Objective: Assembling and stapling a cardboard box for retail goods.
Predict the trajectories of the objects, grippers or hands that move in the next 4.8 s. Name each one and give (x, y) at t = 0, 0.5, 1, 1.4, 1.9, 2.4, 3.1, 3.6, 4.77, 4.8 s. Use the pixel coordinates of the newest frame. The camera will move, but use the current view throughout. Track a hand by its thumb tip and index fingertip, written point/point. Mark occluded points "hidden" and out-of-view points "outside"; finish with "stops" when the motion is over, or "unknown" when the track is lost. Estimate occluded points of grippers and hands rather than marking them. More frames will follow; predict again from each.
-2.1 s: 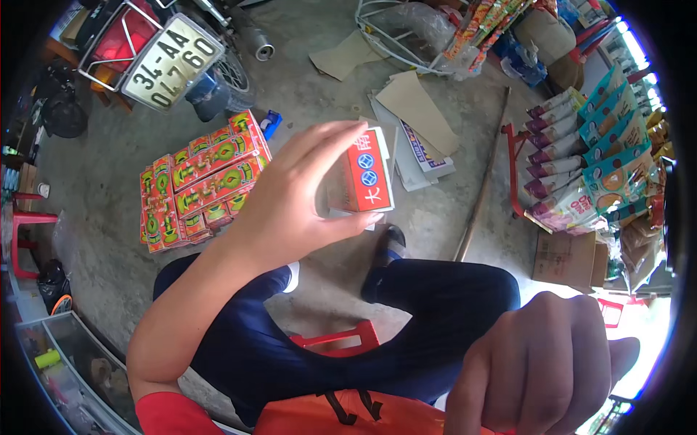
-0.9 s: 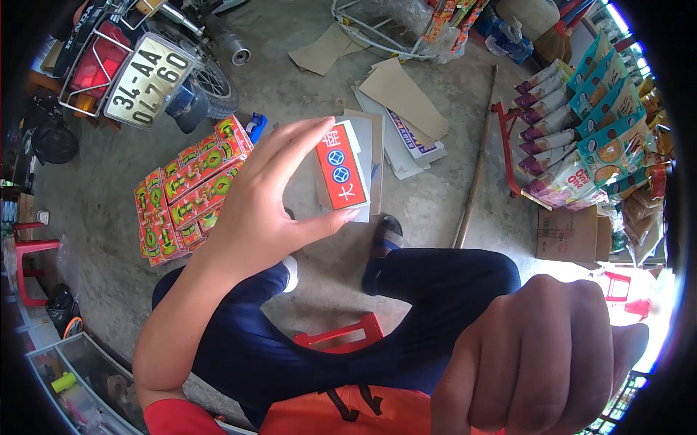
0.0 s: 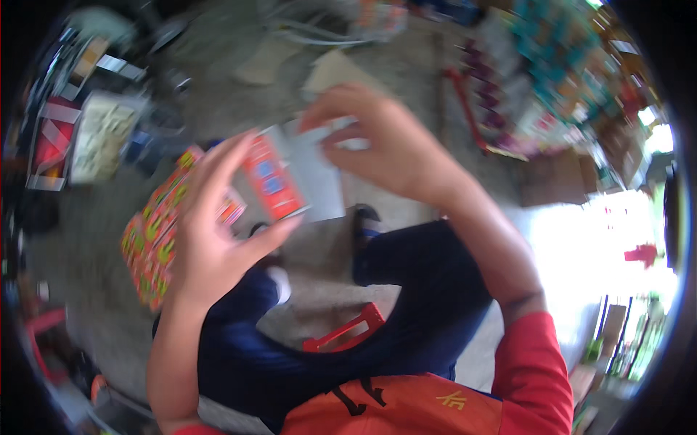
red printed cardboard box: (274, 176) (301, 166) (303, 170) (269, 150) (235, 142) (222, 138) (218, 128) (201, 139) (235, 148) (236, 149)
blue and black stapler: (336, 167) (336, 167) (336, 167) (336, 167) hidden hidden (344, 159) (299, 41) (268, 139) (270, 140)
left hand: (283, 219)/(253, 136) (276, 185)/(274, 114) (279, 178)/(272, 118) (268, 159)/(251, 107) (249, 148)/(223, 112) (237, 155)/(210, 114) (230, 145)/(205, 103) (201, 138)/(175, 100) (249, 183)/(220, 116) (250, 184)/(221, 117)
right hand: (327, 146)/(306, 126) (326, 118)/(312, 109) (329, 102)/(327, 100) (346, 115)/(356, 108) (332, 152)/(338, 135) (341, 163)/(350, 165) (351, 153)/(355, 155) (315, 25)/(302, 42) (261, 107)/(275, 137) (263, 110)/(275, 136)

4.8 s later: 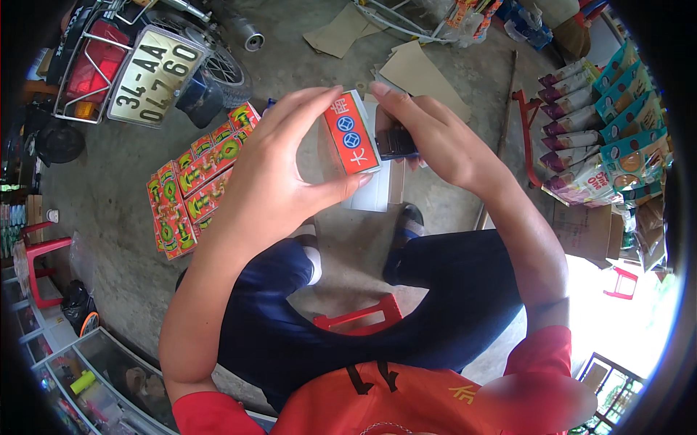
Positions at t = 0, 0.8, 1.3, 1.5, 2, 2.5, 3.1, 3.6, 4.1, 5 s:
red printed cardboard box: (348, 134) (354, 142) (352, 144) (352, 142) (370, 152) (378, 163) (380, 163) (355, 141) (348, 96) (310, 155)
blue and black stapler: (397, 141) (390, 151) (385, 155) (387, 153) (407, 124) (407, 124) (399, 125) (416, 110) (396, 134) (429, 104)
left hand: (353, 176)/(340, 92) (365, 179)/(350, 99) (361, 181)/(352, 101) (358, 178)/(348, 100) (369, 190)/(373, 111) (368, 198)/(386, 122) (378, 200)/(390, 105) (360, 178)/(358, 83) (222, 57)/(266, 69) (291, 80)/(336, 99)
right hand: (383, 98)/(379, 126) (386, 127)/(370, 97) (383, 122)/(378, 111) (386, 118)/(382, 111) (404, 73)/(403, 124) (406, 83)/(388, 88) (399, 98)/(394, 84) (394, 72)/(383, 107) (362, 158)/(370, 139) (383, 136)/(377, 100)

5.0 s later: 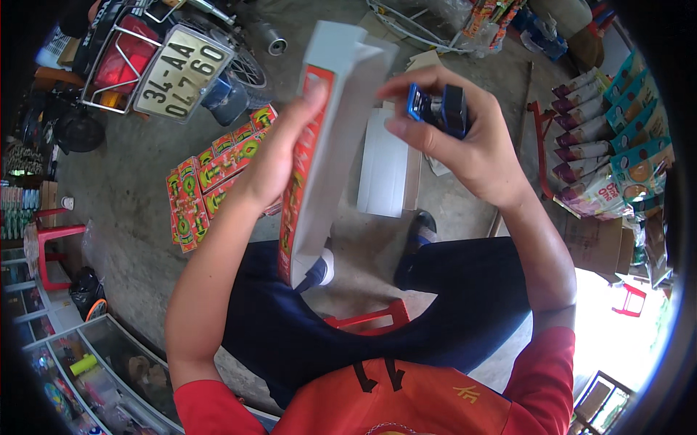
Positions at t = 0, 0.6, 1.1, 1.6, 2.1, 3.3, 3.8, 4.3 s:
red printed cardboard box: (327, 152) (369, 163) (381, 165) (375, 157) (387, 153) (378, 178) (357, 182) (356, 188)
blue and black stapler: (438, 109) (462, 109) (449, 99) (451, 98) (454, 88) (449, 111) (446, 143) (443, 128)
left hand: (312, 83)/(353, 102) (406, 162)/(386, 123) (394, 138)/(370, 93) (393, 147)/(365, 83) (398, 172)/(369, 77) (388, 162)/(383, 95) (317, 81)/(361, 88) (312, 73)/(375, 85)
right hand: (394, 137)/(390, 104) (444, 89)/(399, 68) (407, 122)/(397, 97) (411, 121)/(390, 101) (414, 104)/(416, 82) (426, 129)/(408, 92) (423, 151)/(400, 114) (421, 144)/(400, 74)

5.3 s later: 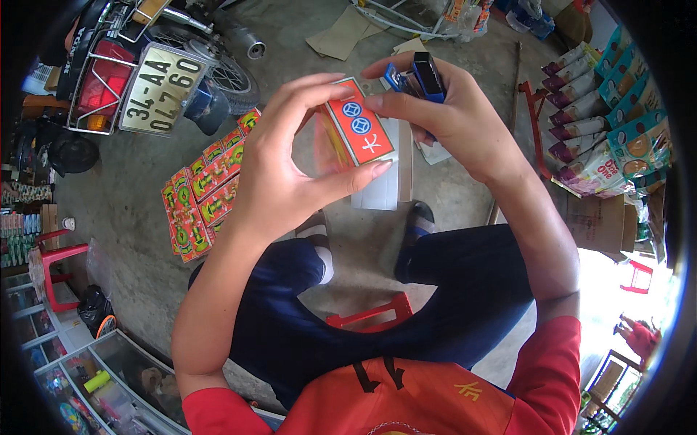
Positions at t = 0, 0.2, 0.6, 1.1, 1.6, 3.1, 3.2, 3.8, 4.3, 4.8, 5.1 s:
red printed cardboard box: (354, 127) (338, 122) (342, 127) (341, 129) (342, 125) (363, 151) (364, 150) (361, 151) (359, 148) (385, 153) (411, 162)
blue and black stapler: (418, 79) (419, 80) (406, 95) (406, 98) (414, 103) (407, 145) (406, 146) (401, 152) (394, 152) (422, 133) (446, 129)
left hand: (369, 166)/(348, 91) (356, 153)/(336, 80) (363, 160)/(344, 84) (365, 163)/(342, 85) (356, 158)/(341, 82) (376, 177)/(371, 107) (378, 178)/(371, 107) (377, 180)/(368, 110) (381, 177)/(369, 108) (385, 192)/(394, 114) (399, 203)/(421, 128)
right hand: (378, 104)/(372, 92) (382, 100)/(381, 95) (369, 124)/(387, 124) (372, 122)/(380, 116) (402, 41)/(380, 101) (391, 101)/(386, 117) (391, 101)/(387, 111) (391, 115)/(382, 115) (384, 118)/(393, 119) (415, 70)/(414, 131) (446, 61)/(435, 122)

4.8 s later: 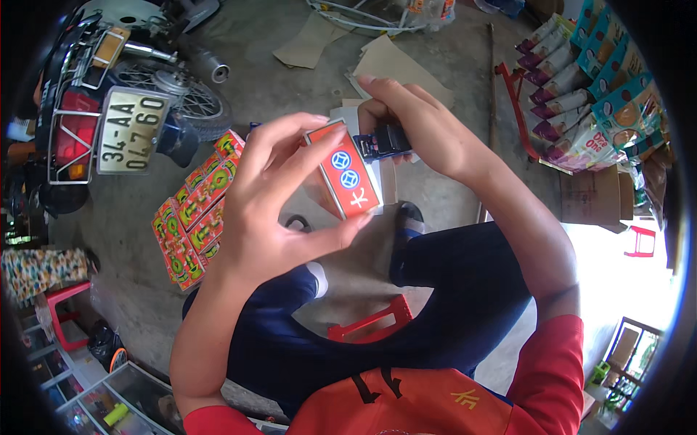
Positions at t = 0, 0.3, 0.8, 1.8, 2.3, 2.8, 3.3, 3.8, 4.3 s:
red printed cardboard box: (342, 174) (365, 198) (380, 198) (385, 195) (386, 187) (364, 182) (333, 155) (339, 146) (338, 214)
blue and black stapler: (383, 144) (408, 136) (428, 134) (429, 143) (422, 146) (405, 131) (393, 108) (353, 128) (349, 200)
left hand: (350, 213)/(343, 132) (367, 222)/(378, 141) (401, 222)/(390, 149) (399, 217)/(397, 161) (401, 219)/(401, 163) (381, 203)/(371, 144) (347, 178)/(325, 116) (308, 147)/(256, 77) (312, 182)/(299, 137)
right hand: (367, 77)/(376, 141) (398, 60)/(397, 128) (414, 59)/(423, 128) (410, 69)/(418, 129) (404, 103)/(397, 101) (392, 63)/(395, 132) (347, 126)/(361, 138) (337, 150)/(338, 129) (357, 222)/(351, 199)

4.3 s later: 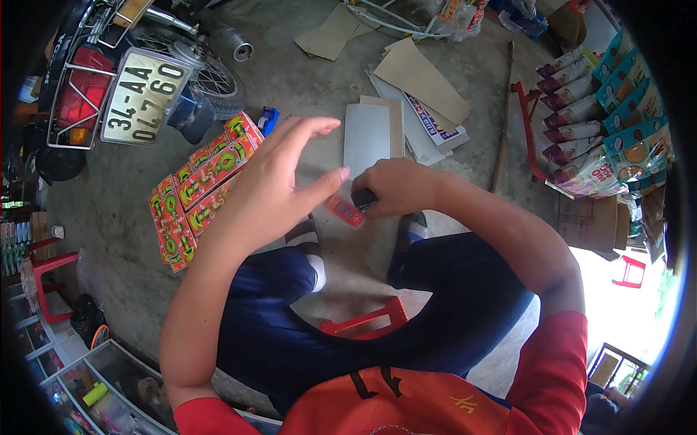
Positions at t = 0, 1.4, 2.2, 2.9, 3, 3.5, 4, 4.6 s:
red printed cardboard box: (345, 210) (335, 234) stops
blue and black stapler: (365, 198) (441, 123) (434, 100) (450, 54) (465, 52) (462, 99) (392, 134) (436, 101)
flat brown cardboard box blank: (421, 82) (421, 82) (413, 73) (404, 65) (396, 59) (370, 78) (354, 49) (386, 153)
left hand: (344, 176)/(334, 127) (389, 186)/(386, 179) (380, 163)/(377, 161) (364, 104)/(344, 91) (331, 65)/(308, 70) (339, 76)/(345, 71) (385, 83)/(360, 59) (376, 117)/(372, 98)
right hand: (372, 220)/(367, 197) (441, 127)/(445, 121) (437, 99)/(436, 97) (424, 61)/(436, 62) (429, 54)/(440, 58) (427, 78)/(427, 89) (359, 141)/(372, 113) (408, 96)/(424, 40)

